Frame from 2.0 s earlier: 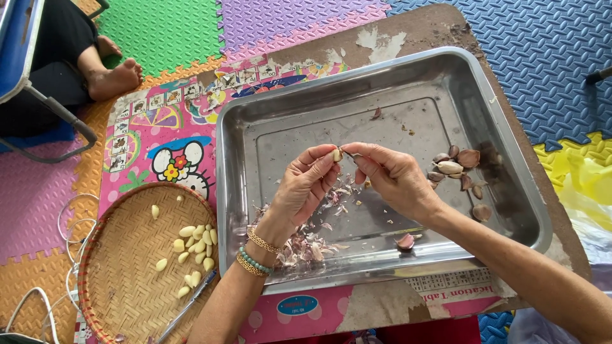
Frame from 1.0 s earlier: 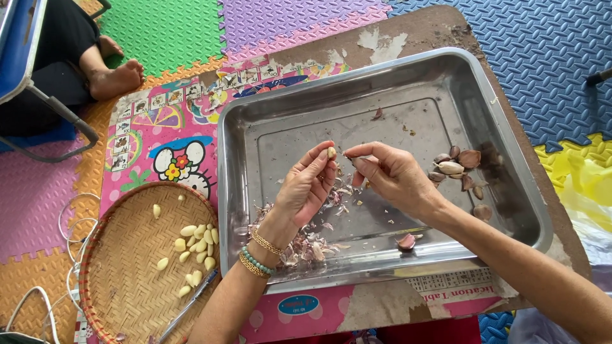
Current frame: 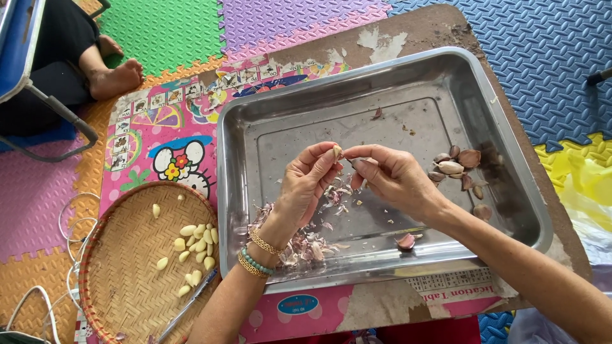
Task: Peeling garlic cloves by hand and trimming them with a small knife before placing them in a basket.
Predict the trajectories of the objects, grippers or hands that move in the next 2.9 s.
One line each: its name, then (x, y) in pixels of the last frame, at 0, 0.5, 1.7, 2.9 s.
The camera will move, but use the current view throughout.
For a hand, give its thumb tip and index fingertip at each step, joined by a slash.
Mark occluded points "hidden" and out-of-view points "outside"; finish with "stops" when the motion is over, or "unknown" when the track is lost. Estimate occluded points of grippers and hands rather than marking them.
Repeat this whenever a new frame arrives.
pale garlic clove: (337, 151) (335, 153) (337, 157) (325, 146)
small black-handled knife: (350, 161) (350, 157) (351, 161) (380, 182)
left hand: (331, 152)/(334, 145) (340, 159)/(334, 147) (343, 165)/(333, 153) (324, 150)/(319, 138)
right hand: (359, 164)/(343, 152) (362, 162)/(347, 147) (361, 166)/(345, 152) (369, 153)/(354, 139)

